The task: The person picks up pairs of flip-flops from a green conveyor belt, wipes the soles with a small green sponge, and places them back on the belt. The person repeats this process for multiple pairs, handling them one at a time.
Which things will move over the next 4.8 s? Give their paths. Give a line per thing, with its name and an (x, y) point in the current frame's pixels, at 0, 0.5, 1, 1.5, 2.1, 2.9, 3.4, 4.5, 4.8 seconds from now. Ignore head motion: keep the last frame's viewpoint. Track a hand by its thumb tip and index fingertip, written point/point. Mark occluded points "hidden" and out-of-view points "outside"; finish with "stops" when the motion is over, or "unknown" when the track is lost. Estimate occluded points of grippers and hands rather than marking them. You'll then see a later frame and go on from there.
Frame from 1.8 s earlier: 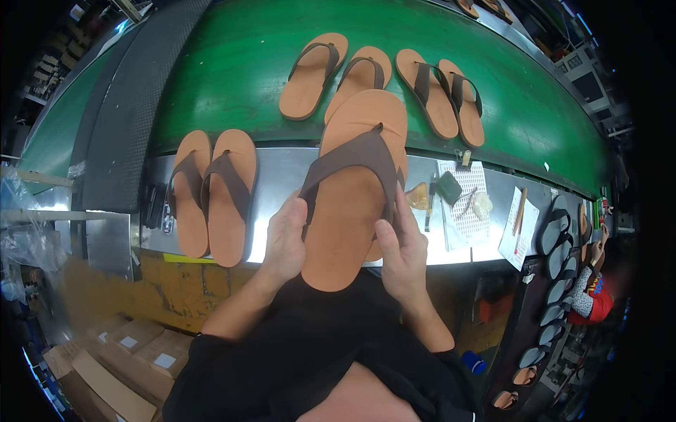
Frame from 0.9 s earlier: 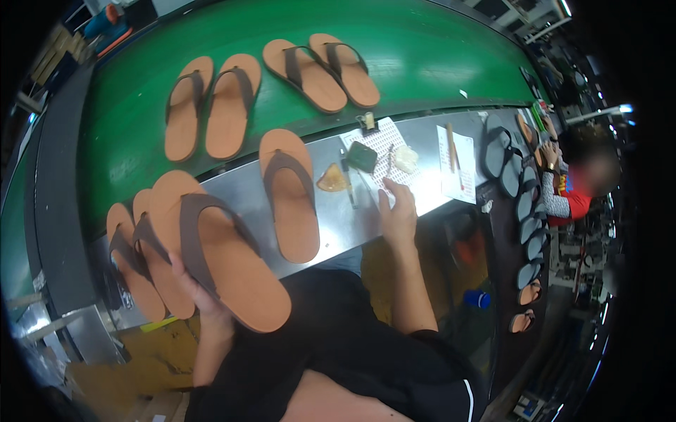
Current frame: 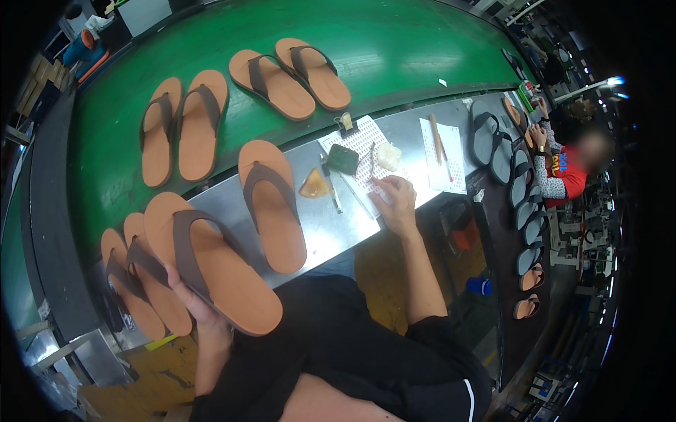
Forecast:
tan flip-flop with brown strap (left foot): (211, 264) (209, 263) (212, 256) (214, 250) (222, 245) (199, 241) (199, 241) (198, 231) (225, 209)
tan flip-flop with brown strap (right foot): (272, 206) (272, 206) (272, 206) (272, 206) (272, 206) (259, 215) (239, 227) (285, 192) (291, 182)
left hand: (165, 265)/(194, 229) (164, 265)/(193, 231) (158, 259)/(208, 221) (172, 264)/(211, 231) (180, 252)/(213, 223) (248, 236)/(226, 210) (184, 241)/(206, 211) (205, 269)/(206, 224) (208, 258)/(206, 228)
right hand: (374, 195)/(376, 182) (377, 193)/(379, 189) (295, 244)/(295, 238) (226, 255)/(226, 247) (230, 268)/(231, 261) (297, 202)/(296, 189) (259, 241)/(264, 209) (276, 228)/(265, 228) (291, 216)/(280, 201)

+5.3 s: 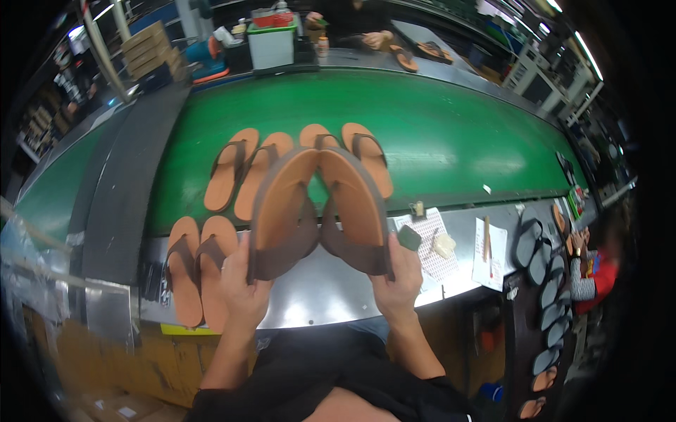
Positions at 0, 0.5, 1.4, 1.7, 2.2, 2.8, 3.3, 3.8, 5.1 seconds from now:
tan flip-flop with brown strap (left foot): (283, 216) (302, 253) (371, 142) (428, 86) stops
tan flip-flop with brown strap (right foot): (355, 216) (347, 254) (403, 161) (444, 96) stops
tan flip-flop with brown strap (left foot): (230, 169) (230, 169) (230, 169) (230, 169) (223, 147) (285, 250) (283, 256) (284, 255) (285, 261)
tan flip-flop with brown strap (right foot): (261, 171) (261, 171) (261, 171) (261, 171) (253, 165) (328, 259) (330, 260) (340, 263) (341, 262)
left hand: (268, 265)/(246, 232) (284, 267)/(277, 248) (283, 281)/(283, 275) (263, 243)/(258, 234) (233, 155)/(225, 151) (312, 274)/(300, 263) (313, 273)/(295, 253) (315, 270)/(292, 247) (259, 264)/(242, 245)
right hand: (378, 261)/(391, 233) (358, 265)/(359, 249) (406, 145)/(414, 131) (395, 170)/(395, 165) (343, 275)/(343, 267) (346, 269)/(356, 253) (359, 269)/(364, 252) (341, 279)/(364, 250) (309, 267)/(327, 234)

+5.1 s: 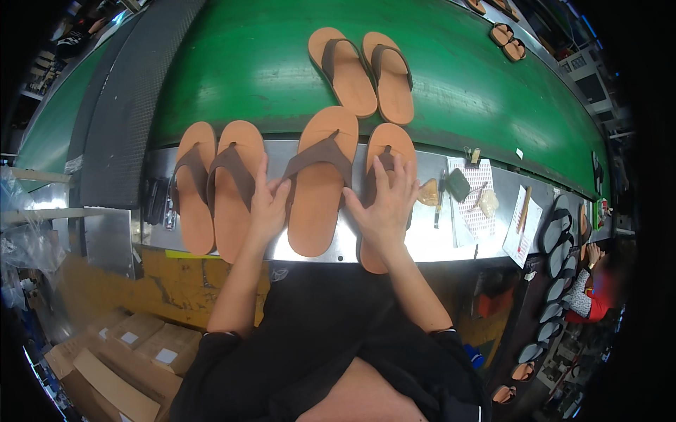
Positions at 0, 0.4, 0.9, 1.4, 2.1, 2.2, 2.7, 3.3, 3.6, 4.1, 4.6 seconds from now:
tan flip-flop with brown strap (left foot): (320, 181) (320, 181) (358, 174) (339, 161) (329, 172) (328, 176) (332, 173) (354, 176) (355, 160) (349, 187) (365, 189)
tan flip-flop with brown strap (right foot): (388, 195) (387, 199) (425, 196) (416, 190) (405, 197) (403, 203) (415, 209) (426, 210) (422, 191) (391, 194) (411, 199)
left hand: (288, 182)/(267, 157) (309, 210)/(291, 177) (320, 172)/(327, 146) (285, 160)/(315, 141) (274, 188)/(314, 164) (268, 201)/(312, 174) (272, 207)/(310, 159) (315, 222)/(312, 155) (319, 236)/(311, 149) (337, 208)/(362, 206) (350, 226)/(368, 224)
right hand: (349, 194)/(377, 159) (390, 225)/(417, 202) (469, 202)/(430, 188) (462, 212)/(424, 184) (449, 223)/(426, 189) (449, 233)/(434, 192) (464, 246)/(439, 193) (460, 246)/(425, 211) (432, 234)/(415, 194) (390, 213)/(366, 206) (393, 228)/(377, 218)

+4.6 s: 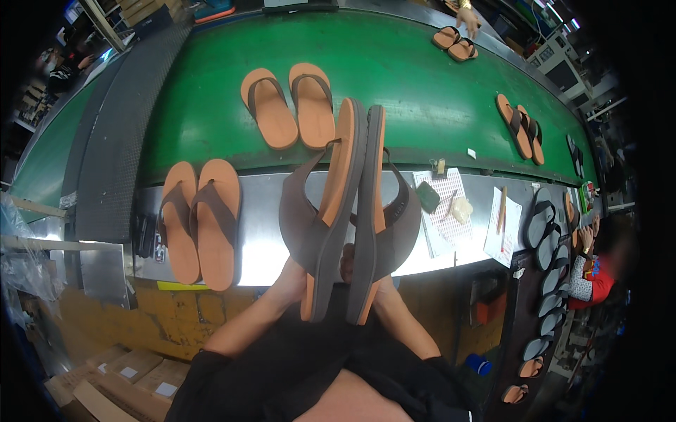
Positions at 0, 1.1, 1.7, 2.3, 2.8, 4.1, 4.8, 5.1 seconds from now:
tan flip-flop with brown strap (left foot): (330, 211) (300, 172) (297, 190) (303, 204) (292, 200) (302, 182) (316, 183) (319, 194)
tan flip-flop with brown strap (right foot): (376, 216) (383, 181) (379, 198) (382, 216) (406, 224) (429, 197) (415, 190) (403, 197)
left hand: (318, 247)/(336, 244) (276, 223)/(261, 196) (275, 236)/(278, 216) (289, 241)/(283, 212) (244, 232)/(249, 207) (295, 229)/(267, 176) (257, 188)/(312, 177) (278, 195)/(325, 184)
right hand: (362, 245)/(347, 238) (396, 234)/(414, 206) (390, 236)/(384, 224) (384, 240)/(373, 220) (412, 256)/(412, 232) (453, 244)/(434, 209) (454, 202)/(410, 179) (429, 199)/(391, 179)

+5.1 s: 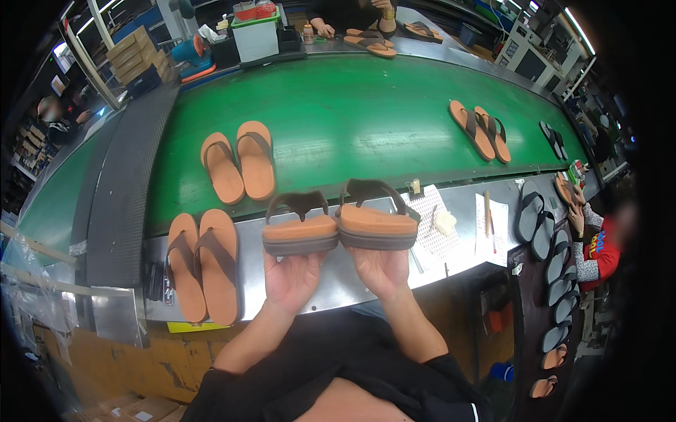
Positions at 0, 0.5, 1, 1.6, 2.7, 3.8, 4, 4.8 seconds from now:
tan flip-flop with brown strap (left foot): (301, 228) (305, 240) (292, 235) (295, 236) (291, 245) (287, 218) (293, 213) (111, 151)
tan flip-flop with brown strap (right foot): (376, 219) (384, 233) (357, 233) (367, 238) (336, 247) (316, 231) (327, 234) (132, 122)
left hand: (267, 233)/(305, 219) (263, 236)/(308, 220) (272, 235)/(300, 223) (263, 238)/(284, 222) (288, 268)/(281, 253) (287, 235)/(292, 225) (300, 235)/(303, 224) (200, 156)/(192, 166)
right hand: (401, 217)/(362, 206) (407, 217)/(364, 208) (378, 227)/(352, 214) (375, 235)/(360, 214) (362, 245)/(358, 235) (348, 252)/(347, 242) (347, 253)/(347, 243) (351, 253)/(351, 246)

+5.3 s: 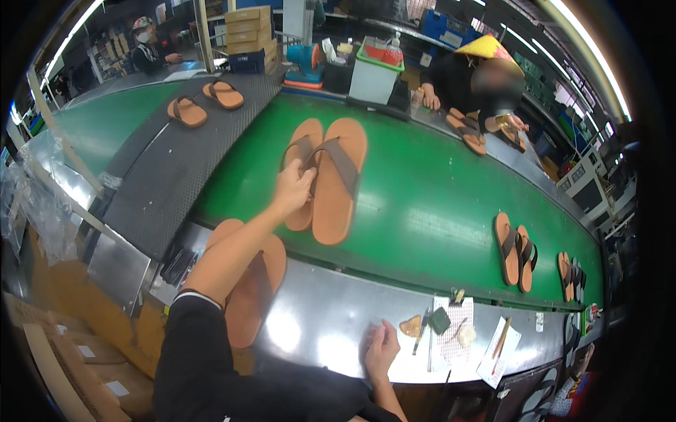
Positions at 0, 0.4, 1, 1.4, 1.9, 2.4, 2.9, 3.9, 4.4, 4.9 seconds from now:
tan flip-flop with brown strap (left foot): (301, 174) (341, 299) (353, 286) (353, 286) (353, 286) (353, 286) (346, 303) (373, 319) (344, 304) (366, 305)
tan flip-flop with brown strap (right foot): (338, 180) (375, 320) (385, 324) (380, 320) (375, 318) (382, 319) (391, 318) (411, 310) (387, 317) (401, 315)
left hand: (312, 171)/(305, 177) (350, 322)/(347, 313) (377, 354)/(365, 303) (363, 335)/(364, 304) (339, 312)/(375, 317) (340, 314)/(352, 295) (331, 305)/(327, 284) (327, 308)/(351, 297) (330, 314)/(321, 290) (335, 300)/(344, 280)
right hand: (381, 328)/(381, 320) (391, 337)/(406, 324) (412, 338)/(414, 320) (403, 347)/(420, 327) (383, 346)/(407, 324) (394, 341)/(414, 326) (380, 332)/(395, 314) (378, 342)/(401, 318) (386, 337)/(406, 326) (423, 320)/(413, 302)

